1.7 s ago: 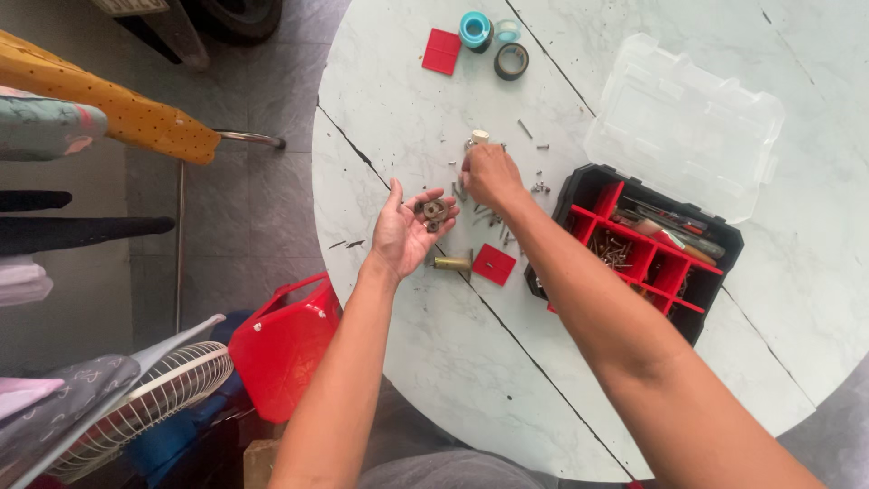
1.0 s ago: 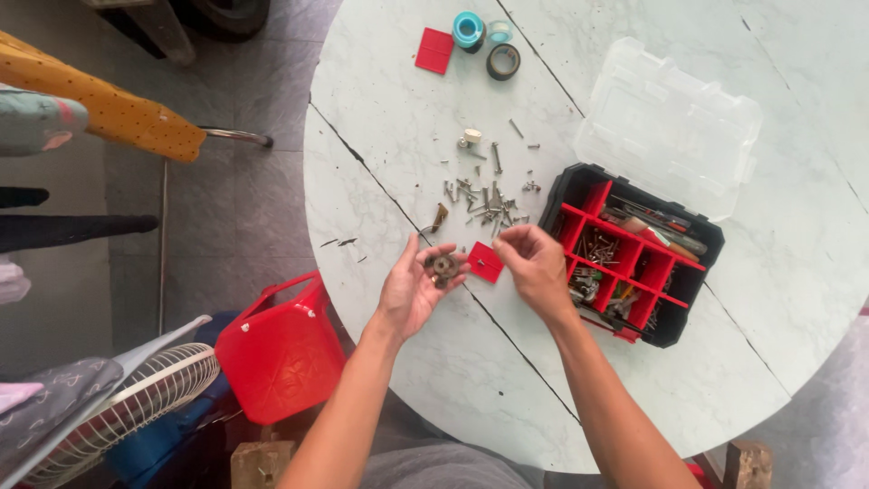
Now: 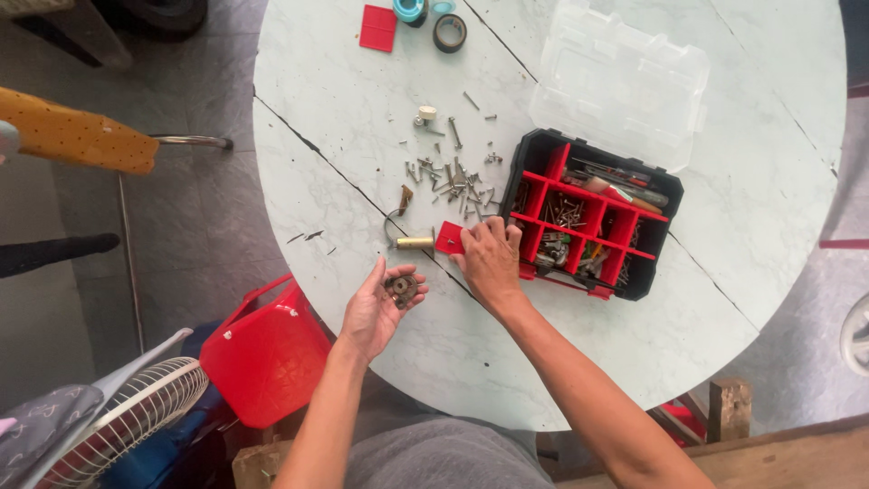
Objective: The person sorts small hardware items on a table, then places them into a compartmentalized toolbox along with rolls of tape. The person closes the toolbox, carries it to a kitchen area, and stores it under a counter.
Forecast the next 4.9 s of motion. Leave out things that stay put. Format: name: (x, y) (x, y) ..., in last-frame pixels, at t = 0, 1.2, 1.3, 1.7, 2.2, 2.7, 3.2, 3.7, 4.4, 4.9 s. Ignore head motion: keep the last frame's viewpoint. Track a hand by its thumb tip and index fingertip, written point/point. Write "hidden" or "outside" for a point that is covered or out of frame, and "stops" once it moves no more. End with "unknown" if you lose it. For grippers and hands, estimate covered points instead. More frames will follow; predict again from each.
red plastic divider: (451, 239) (620, 236) (615, 230) (573, 216) (560, 213) stops
handful of washers and nuts: (401, 288) (416, 295) (421, 295) (429, 299) (435, 298) (464, 281) (521, 259) (517, 259) (509, 252) (505, 244)
large metal washer: (401, 285) (425, 293) (430, 293) (441, 297) (446, 296) (475, 279) (538, 257) (557, 255) (566, 226) (554, 213)
left hand: (377, 258)/(413, 268) (413, 263)/(437, 279) (417, 262)/(442, 278) (430, 267)/(452, 282) (434, 266)/(458, 281) (457, 251)/(490, 264) (521, 230)/(550, 239) (515, 233)/(542, 240) (501, 226)/(532, 229) (506, 227)/(527, 224)
right hand: (454, 258)/(465, 239) (628, 244)/(624, 244) (626, 233)/(620, 235) (578, 219)/(575, 221) (562, 216)/(561, 218) (562, 213)/(563, 219) (555, 257)/(552, 253) (570, 253)/(564, 256) (578, 226)/(573, 229) (565, 211)/(562, 214)

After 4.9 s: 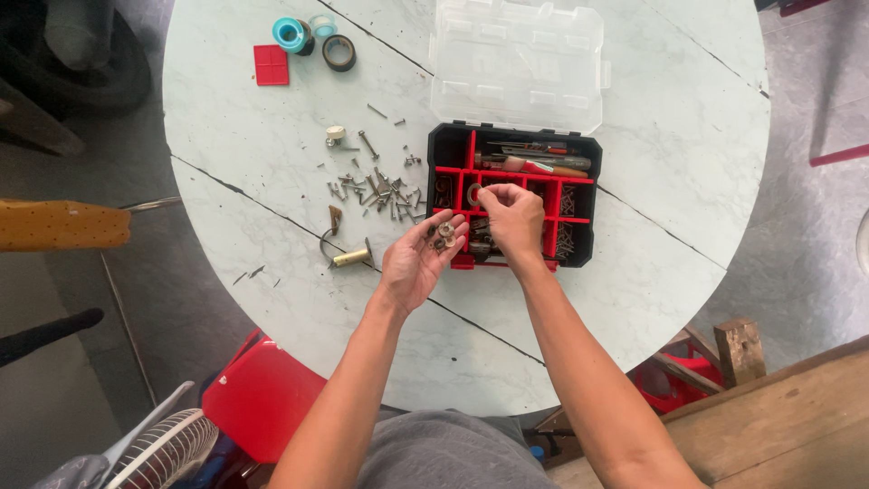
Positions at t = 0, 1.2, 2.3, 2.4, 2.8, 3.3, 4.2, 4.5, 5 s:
handful of washers and nuts: (441, 235) hidden (437, 193) stops
left hand: (426, 220)/(451, 212) (422, 168)/(462, 168) (395, 260)/(401, 258) (398, 263)/(404, 262) (412, 269)/(414, 265) (417, 287)/(412, 279) (415, 299)/(411, 274) (416, 297)/(412, 272) (407, 281)/(400, 266)
right hand: (483, 190)/(485, 193) (525, 277)/(520, 283) (471, 303)/(486, 299) (469, 300)/(484, 296) (466, 304)/(481, 298) (466, 304)/(481, 299) (463, 303)/(479, 296) (463, 300)/(479, 292) (465, 293)/(474, 291)

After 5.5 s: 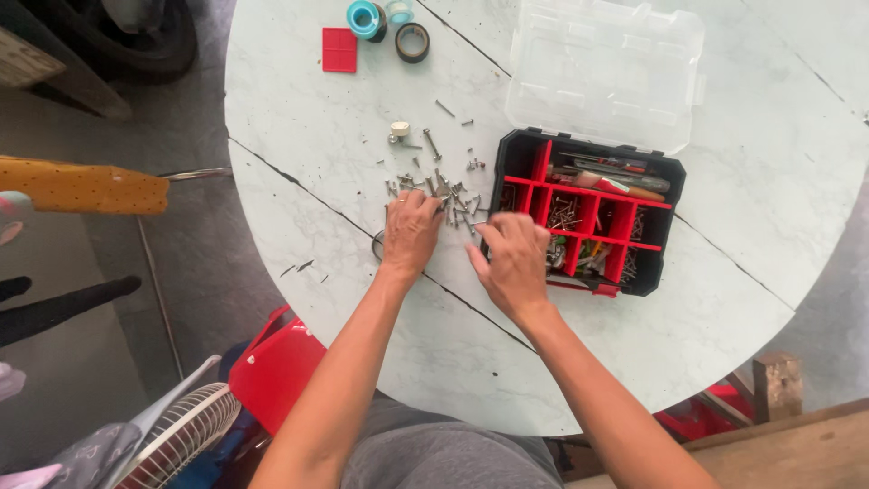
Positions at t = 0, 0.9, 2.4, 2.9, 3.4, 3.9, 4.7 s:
long metal bolt: (432, 144) (432, 144) (432, 144) (501, 193) hidden hidden hidden
small white plastic cap: (399, 129) (399, 129) (397, 116) (387, 123) (371, 168) (374, 175) (382, 181)
left hand: (443, 214)/(440, 202) (415, 211)/(423, 214) (400, 118)/(390, 95) (394, 124)/(386, 116) (377, 169)/(367, 158) (377, 180)/(373, 168) (384, 240)/(380, 237)
right hand: (470, 250)/(479, 228) (438, 224)/(443, 218) (433, 132)/(445, 126) (505, 188)/(508, 189) (517, 208)/(524, 201) (468, 232)/(441, 161) (473, 219)/(477, 218)

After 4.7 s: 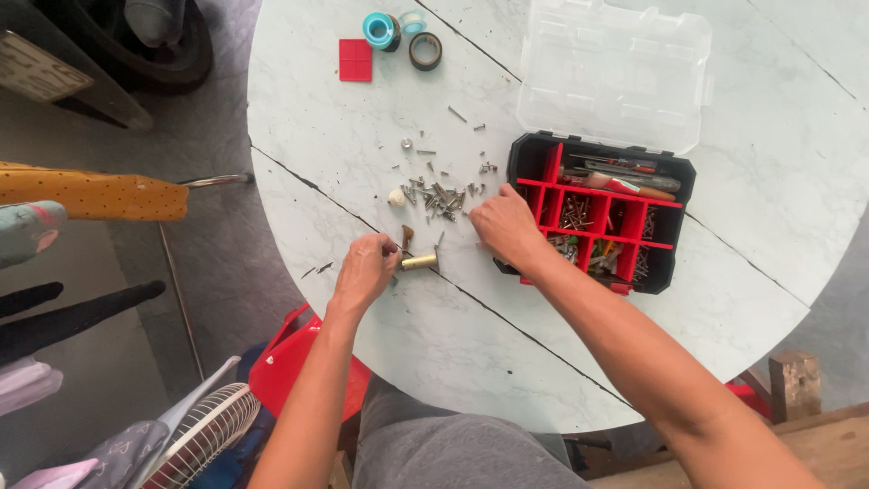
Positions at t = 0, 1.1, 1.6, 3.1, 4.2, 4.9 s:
handful of metal screws: (443, 201) (447, 203) (458, 206) (407, 258) (390, 239) (452, 239)
left hand: (396, 254)/(392, 250) (438, 210)/(440, 201) (433, 192)/(444, 193) (370, 234)/(418, 237) (360, 214)/(398, 220) (449, 214)/(469, 225)
right hand: (484, 231)/(488, 230) (457, 205)/(459, 198) (473, 196)/(466, 200) (437, 211)/(449, 197) (434, 230)/(427, 216) (460, 248)/(465, 232)

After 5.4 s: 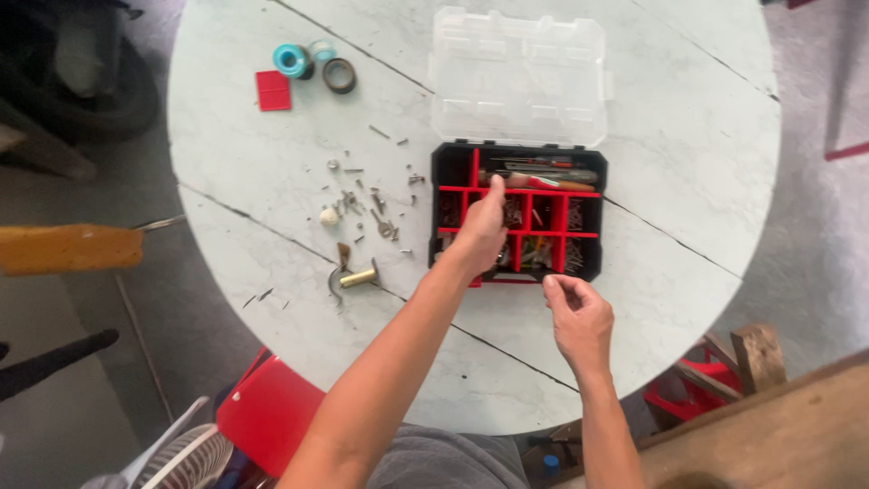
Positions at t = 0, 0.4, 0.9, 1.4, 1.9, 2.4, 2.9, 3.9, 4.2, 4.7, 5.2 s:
few small screws: hidden hidden hidden hidden hidden (453, 306) (453, 298) (440, 313) (457, 325) stops
left hand: (500, 180)/(523, 194) (449, 207)/(455, 205) (414, 186)/(418, 165) (403, 199)/(410, 193) (405, 255)/(401, 243) (394, 210)/(414, 188) (399, 196)/(404, 196) (389, 247)/(389, 238) (389, 243)/(393, 239) (380, 236)/(381, 230) (399, 258)/(405, 250)
right hand: (553, 280)/(551, 282) (492, 236)/(496, 233) (422, 262)/(426, 264) (443, 279)/(446, 282) (448, 243)/(415, 252) (470, 274)/(444, 290) (464, 260)/(441, 275) (443, 283)/(428, 301) (458, 295)/(443, 312) stops

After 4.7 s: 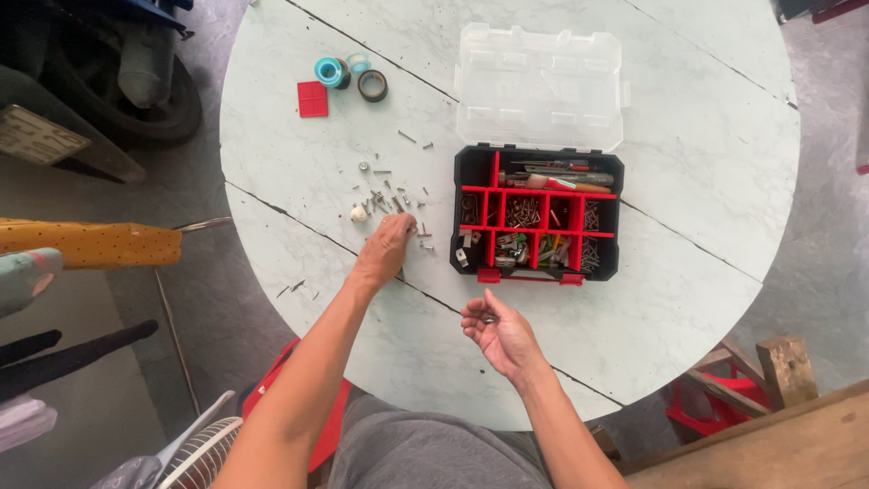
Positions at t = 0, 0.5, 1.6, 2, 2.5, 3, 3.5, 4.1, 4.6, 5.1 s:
small white plastic cap: (358, 213) (358, 213) (358, 213) (358, 213) (358, 213) (358, 213) (358, 213) (351, 221) (338, 223) (326, 225)
few small screws: (489, 318) (488, 321) (469, 313) (468, 312) (458, 292) (489, 292) (537, 220) hidden hidden hidden
left hand: (410, 233)/(412, 228) (427, 255)/(433, 248) (421, 271)/(410, 252) (414, 260)/(414, 260) (432, 249)/(422, 246) (466, 267)/(462, 266) (410, 252)/(406, 240) (356, 224)/(344, 215) (371, 236)/(368, 194) (382, 215)/(387, 206)
right hand: (492, 292)/(476, 307) (491, 293)/(474, 309) (470, 287)/(458, 301) (469, 286)/(452, 300) (466, 267)/(451, 280) (506, 265)/(480, 272) (557, 186)/(527, 203) (426, 210)/(436, 198) (393, 231)/(396, 193) (398, 216)/(395, 207)

